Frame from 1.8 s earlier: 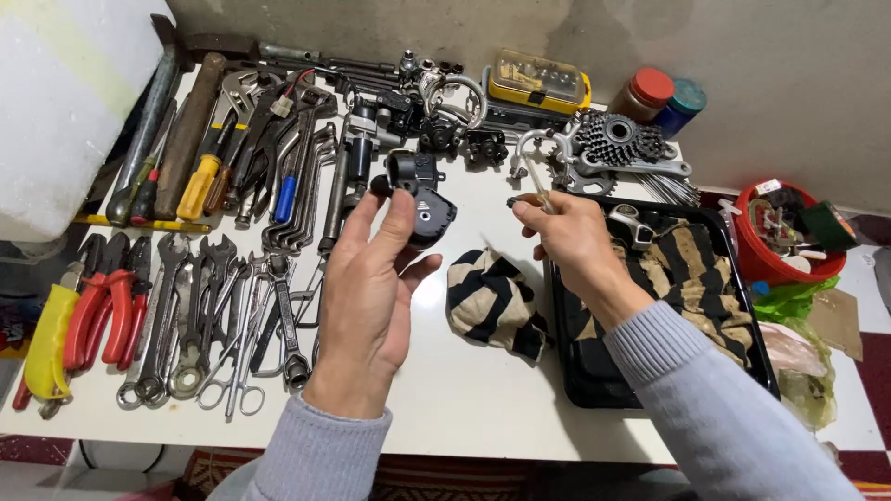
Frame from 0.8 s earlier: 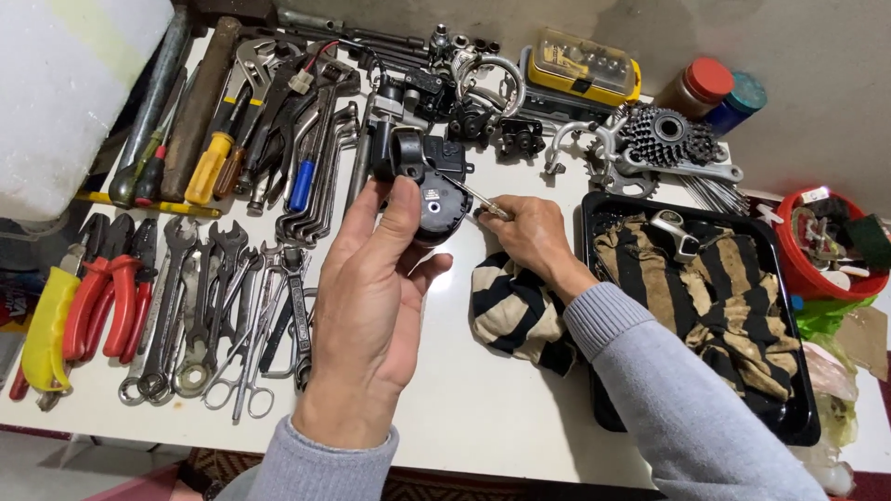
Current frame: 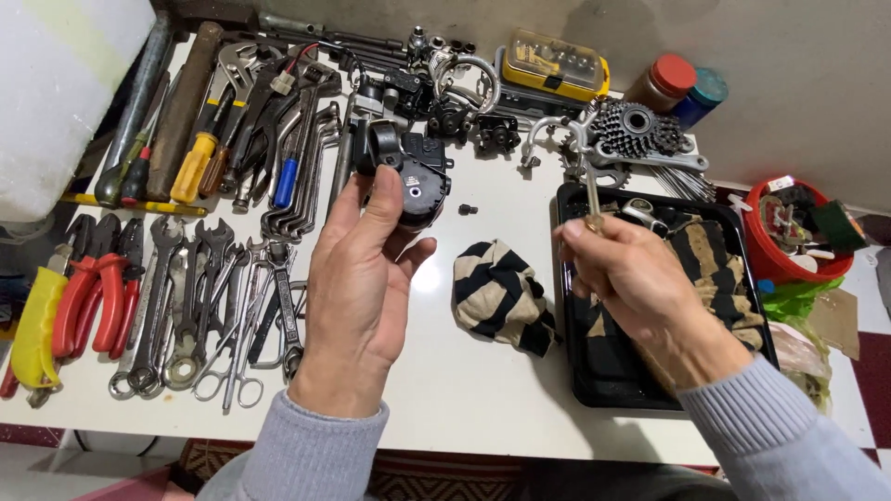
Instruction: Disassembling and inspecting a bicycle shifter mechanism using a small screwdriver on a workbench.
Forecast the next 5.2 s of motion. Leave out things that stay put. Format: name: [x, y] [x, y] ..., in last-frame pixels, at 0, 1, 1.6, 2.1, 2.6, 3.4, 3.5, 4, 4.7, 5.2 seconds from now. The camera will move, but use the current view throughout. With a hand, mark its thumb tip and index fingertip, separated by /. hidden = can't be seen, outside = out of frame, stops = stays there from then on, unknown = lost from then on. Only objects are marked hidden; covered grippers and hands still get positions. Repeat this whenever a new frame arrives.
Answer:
black and silver bicycle shifter: [412, 181] [399, 180] [511, 230] [534, 276] [548, 289] [513, 287] [505, 279] [503, 269] [505, 267] [513, 265]
small clear-handled screwdriver: [594, 218] [520, 219] [578, 266] [608, 283] [622, 290] [617, 268] [594, 296] [565, 325] [569, 334] [569, 340]
left hand: [387, 177]/[392, 159] [369, 176]/[384, 157] [505, 239]/[475, 195] [487, 224]/[498, 246] [511, 258]/[534, 284] [506, 244]/[531, 247] [497, 237]/[522, 245] [493, 241]/[500, 210] [497, 265]/[499, 206] [512, 269]/[511, 202]
right hand: [571, 231]/[563, 241] [475, 211]/[452, 209] [516, 278]/[532, 216] [545, 317]/[552, 247] [572, 322]/[568, 249] [625, 282]/[576, 259] [595, 316]/[572, 266] [570, 338]/[546, 304] [578, 341]/[550, 310] [579, 346]/[543, 319]

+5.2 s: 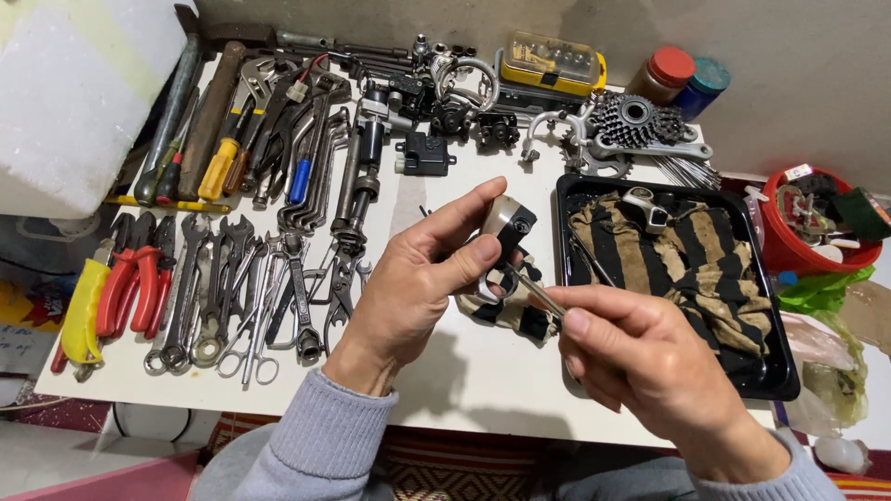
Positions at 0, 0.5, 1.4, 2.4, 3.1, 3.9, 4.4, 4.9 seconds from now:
small clear-handled screwdriver: [562, 315] [552, 290] [569, 301] [572, 297] [579, 298] [577, 289] [590, 271] [587, 271]
left hand: [499, 242]/[501, 182] [500, 243]/[499, 188] [504, 255]/[498, 211] [503, 253]/[497, 209] [500, 249]/[491, 204] [488, 244]/[477, 202] stops
right hand: [572, 319]/[538, 296] [566, 303]/[550, 276] [570, 302]/[572, 331] [578, 290]/[554, 284] [584, 303]/[570, 297] [577, 306]/[592, 285] [606, 272]/[616, 257] [602, 280]/[613, 251]

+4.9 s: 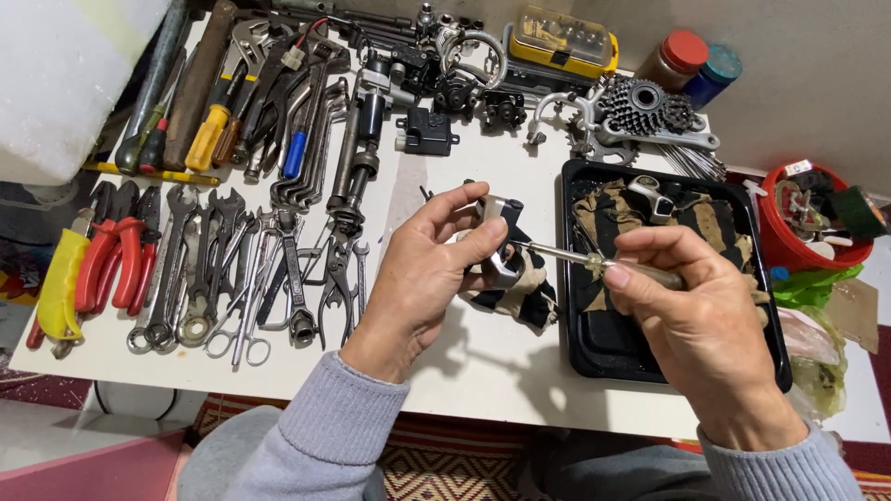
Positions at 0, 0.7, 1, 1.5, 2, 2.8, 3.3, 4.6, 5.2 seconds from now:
right hand: [612, 271]/[624, 242] [631, 244]/[604, 256] [610, 280]/[627, 252] [619, 269]/[639, 241] [621, 261]/[622, 250] [620, 256]/[611, 259] [624, 255]/[617, 251] [633, 246]/[613, 255] [621, 269]/[632, 245]

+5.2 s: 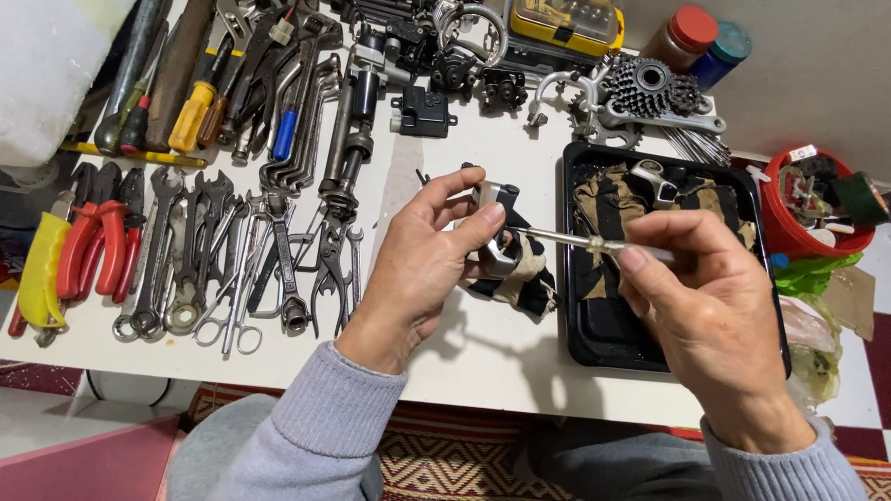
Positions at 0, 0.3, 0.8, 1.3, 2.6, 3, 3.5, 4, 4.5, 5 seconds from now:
left hand: [498, 213]/[484, 169] [494, 209]/[481, 165] [496, 211]/[483, 167] [498, 212]/[484, 169] [495, 208]/[482, 163] [494, 209]/[480, 161] [486, 207]/[471, 158] [494, 212]/[477, 163] [484, 209]/[470, 156] [483, 210]/[467, 157]
right hand: [626, 255]/[638, 230] [633, 236]/[614, 242] [628, 247]/[620, 234] [631, 251]/[637, 220] [631, 240]/[614, 237] [623, 242]/[624, 219] [636, 232]/[607, 235] [630, 226]/[613, 233] [621, 232]/[599, 244] [612, 248]/[613, 229]

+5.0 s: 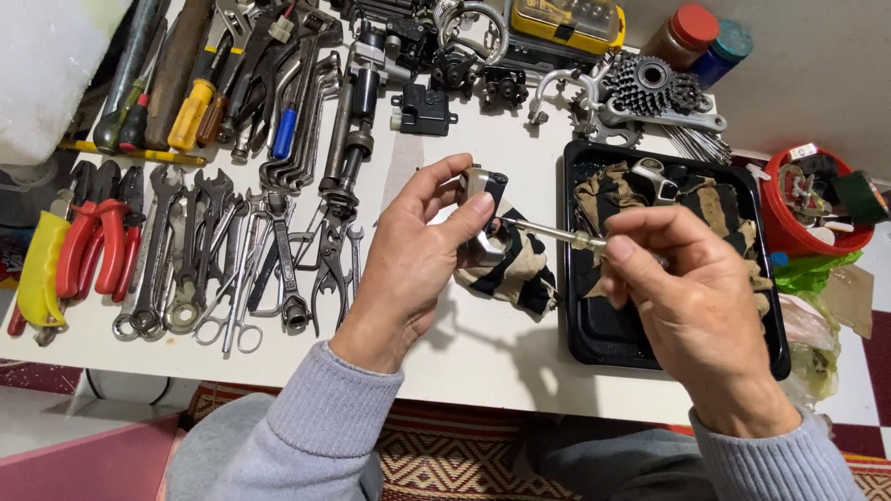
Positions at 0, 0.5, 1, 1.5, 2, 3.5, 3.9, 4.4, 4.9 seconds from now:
black and silver bicycle shifter: [484, 212] [486, 212] [491, 216] [495, 216] [496, 218] [523, 234] [509, 233] [513, 242] [515, 239]
small clear-handled screwdriver: [582, 241] [581, 244] [590, 240] [592, 241] [633, 224] hidden [642, 204] [626, 234] [622, 238]
left hand: [484, 206]/[468, 153] [485, 208]/[471, 154] [490, 208]/[475, 156] [493, 207]/[479, 158] [495, 205]/[480, 164] [533, 228]/[517, 187] [518, 216]/[515, 181] [523, 223]/[513, 197] [524, 220]/[538, 191]
right hand: [613, 244]/[613, 226] [610, 247]/[609, 229] [621, 244]/[629, 215] [623, 238]/[627, 222] [666, 216]/[679, 200] [560, 243]/[550, 242] [658, 211]/[655, 191] [684, 231]/[677, 223] [679, 243]/[675, 233]

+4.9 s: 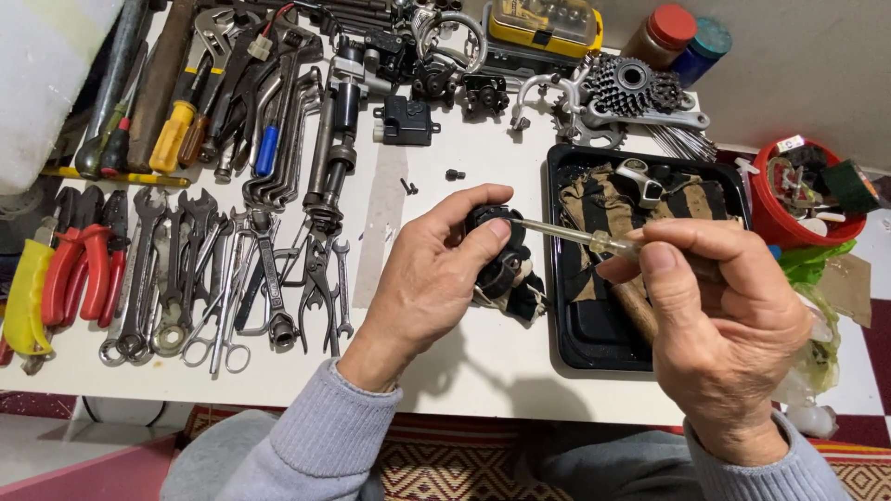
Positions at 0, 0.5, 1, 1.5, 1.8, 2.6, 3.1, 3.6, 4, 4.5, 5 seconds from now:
black and silver bicycle shifter: [496, 246] [498, 250] [499, 245] [497, 242] [496, 242] [492, 240] [484, 230] [485, 232] [490, 236] stops
small clear-handled screwdriver: [600, 242] [597, 243] [595, 244] [605, 244] [602, 244] [593, 248] [582, 259] [579, 269] [572, 278] [564, 286] [555, 286]
left hand: [503, 227]/[518, 197] [507, 232]/[521, 204] [507, 234]/[514, 189] [509, 231]/[503, 202] [507, 230]/[502, 201] [504, 233]/[494, 200] [497, 235]/[481, 188] [494, 238]/[482, 190] [497, 244]/[483, 196] [504, 251]/[492, 201] [502, 251]/[489, 200]
right hand: [655, 244]/[652, 235] [653, 246]/[649, 236] [649, 244]/[643, 238] [660, 244]/[655, 233] [656, 246]/[653, 234] [633, 262]/[635, 245] [594, 280]/[586, 251] [580, 293]/[579, 256] [570, 292]/[569, 271] [563, 297]/[547, 278] [558, 280]/[521, 299]

